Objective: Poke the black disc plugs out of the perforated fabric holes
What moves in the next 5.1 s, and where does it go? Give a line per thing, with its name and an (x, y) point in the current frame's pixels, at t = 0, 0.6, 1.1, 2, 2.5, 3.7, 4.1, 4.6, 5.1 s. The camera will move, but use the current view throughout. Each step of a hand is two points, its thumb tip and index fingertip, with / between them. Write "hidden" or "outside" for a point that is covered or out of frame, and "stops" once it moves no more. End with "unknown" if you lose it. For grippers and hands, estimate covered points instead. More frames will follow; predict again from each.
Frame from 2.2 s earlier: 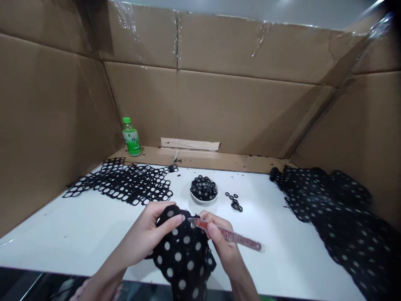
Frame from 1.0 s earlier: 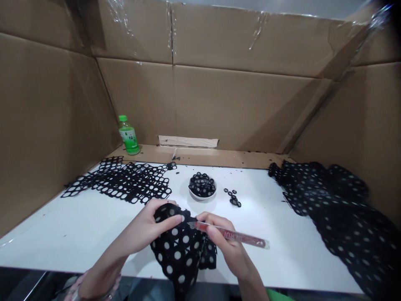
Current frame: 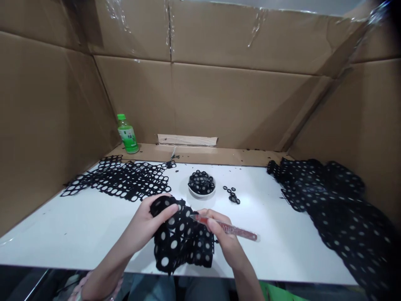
black perforated sheet with grey dots: (180, 238) (187, 251) (184, 247) (189, 247) (186, 245) (188, 245) (184, 241) (191, 260) (191, 257)
red-handled metal blade tool: (226, 227) (234, 239) (230, 242) (235, 249) (234, 236) (234, 262) (235, 238) (245, 247) (241, 243)
left hand: (175, 203)/(170, 200) (186, 216)/(178, 220) (180, 219)/(176, 221) (186, 219)/(184, 224) (180, 211)/(177, 217) (192, 223)/(183, 235) (184, 210)/(179, 218) (191, 229)/(183, 234) (190, 223)/(183, 232)
right hand: (207, 217)/(197, 227) (208, 221)/(209, 239) (201, 226)/(198, 243) (207, 229)/(207, 246) (208, 223)/(200, 237) (203, 233)/(204, 249) (214, 225)/(205, 236) (219, 236)/(205, 244) (216, 229)/(211, 246)

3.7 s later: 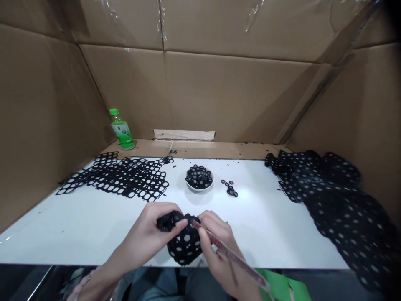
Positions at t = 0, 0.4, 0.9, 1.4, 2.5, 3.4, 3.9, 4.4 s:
black perforated sheet with grey dots: (184, 239) (179, 235) (186, 253) (186, 251) (178, 256) (180, 250) (196, 237) (189, 250)
red-handled metal blade tool: (229, 253) (230, 230) (239, 239) (236, 235) (235, 239) (219, 271) (237, 235) (242, 231)
left hand: (187, 218)/(179, 229) (179, 205)/(174, 212) (186, 223)/(178, 228) (185, 218)/(179, 226) (185, 237)/(184, 230) (181, 231)/(180, 232) (177, 218)/(174, 216) (109, 197)/(164, 195)
right hand: (198, 226)/(199, 242) (209, 219)/(200, 229) (214, 230)/(200, 237) (211, 223)/(207, 239) (207, 231)/(201, 244) (196, 233)/(194, 248) (212, 221)/(214, 239) (219, 222)/(214, 238)

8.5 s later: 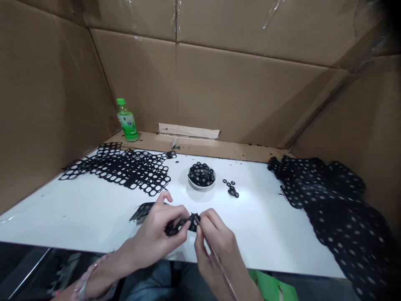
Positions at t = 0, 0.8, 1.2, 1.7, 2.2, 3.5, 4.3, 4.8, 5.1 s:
black perforated sheet with grey dots: (188, 223) (184, 219) (189, 217) (190, 224) (188, 223) (183, 218) (189, 224) (197, 220) (209, 217)
red-handled metal blade tool: (219, 264) (241, 241) (223, 225) (238, 235) (237, 239) (259, 232) (215, 219) (228, 221) (244, 204)
small black disc plug: hidden hidden hidden hidden hidden hidden (194, 196) (199, 185) (200, 163)
left hand: (187, 221)/(184, 229) (179, 198)/(179, 203) (184, 197)/(185, 203) (195, 200)/(186, 209) (190, 200)/(187, 209) (184, 190)/(178, 201) (196, 199)/(199, 195) (195, 178)/(192, 193) (200, 160)/(199, 165)
right hand: (200, 228)/(195, 240) (224, 219)/(211, 223) (210, 211)/(204, 216) (217, 215)/(217, 234) (213, 216)/(212, 237) (245, 197)/(229, 183) (200, 198)/(212, 204) (214, 199)/(223, 207) (233, 198)/(242, 206)

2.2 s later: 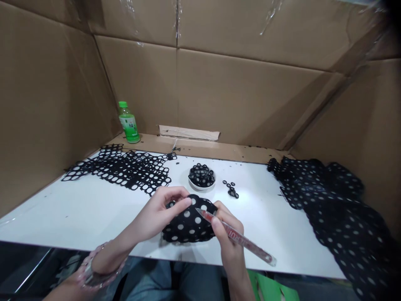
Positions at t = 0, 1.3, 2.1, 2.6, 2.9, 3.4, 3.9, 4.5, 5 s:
black perforated sheet with grey dots: (189, 222) (184, 217) (190, 223) (197, 220) (209, 216) (209, 209) (209, 216) (206, 216) (209, 219)
red-handled metal blade tool: (236, 237) (258, 230) (215, 218) (228, 220) (244, 204) (245, 213) (247, 225) (240, 233) (252, 236)
small black disc plug: hidden hidden (194, 196) (199, 185) (201, 164) hidden hidden hidden hidden
left hand: (191, 200)/(187, 208) (185, 190)/(179, 201) (196, 199)/(200, 195) (195, 178)/(192, 193) (200, 162)/(200, 166) (214, 178)/(214, 183) (214, 203)/(209, 207) (213, 209)/(209, 211) (209, 201)/(210, 208)
right hand: (213, 215)/(212, 235) (244, 197)/(229, 183) (200, 198)/(212, 203) (214, 199)/(223, 207) (233, 198)/(241, 206) (232, 191)/(238, 198) (221, 199)/(234, 206) (219, 209)/(232, 221) (226, 208)/(233, 215)

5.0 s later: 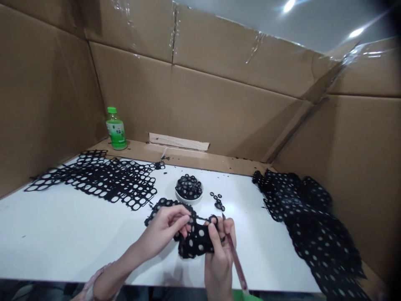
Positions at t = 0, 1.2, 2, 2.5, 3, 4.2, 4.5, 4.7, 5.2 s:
black perforated sheet with grey dots: (193, 236) (192, 250) (193, 243) (197, 234) (202, 223) (202, 191) (212, 200) (231, 205) (194, 207)
red-handled metal blade tool: (234, 253) (230, 244) (241, 248) hidden hidden (248, 180) (259, 174) (260, 179) (242, 181)
small black disc plug: hidden hidden hidden hidden (204, 190) (185, 152) (188, 173) hidden hidden
left hand: (194, 216)/(194, 223) (201, 226)/(196, 227) (182, 181)/(181, 191) (190, 177)/(189, 173) (209, 188)/(201, 197) (184, 150)/(186, 156) (190, 171)/(192, 174) (193, 177)/(192, 176) (185, 170)/(189, 179)

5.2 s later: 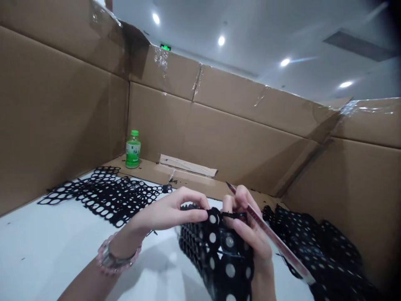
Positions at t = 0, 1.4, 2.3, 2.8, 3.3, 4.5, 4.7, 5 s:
black perforated sheet with grey dots: (219, 253) hidden (220, 255) (195, 269) (240, 280) (210, 266) (218, 271) (210, 268)
red-handled metal blade tool: (269, 232) hidden (277, 239) (270, 254) (300, 257) (270, 250) stops
small black disc plug: (213, 218) (195, 189) hidden hidden hidden hidden hidden hidden
small black disc plug: hidden hidden (221, 218) (217, 234) (202, 195) hidden hidden hidden
left hand: (208, 209)/(209, 218) (197, 190)/(194, 200) (221, 217)/(213, 226) (215, 223)/(211, 223) (202, 190)/(196, 208) (222, 225)/(215, 235) (224, 227)/(217, 238) (224, 224)/(220, 230)

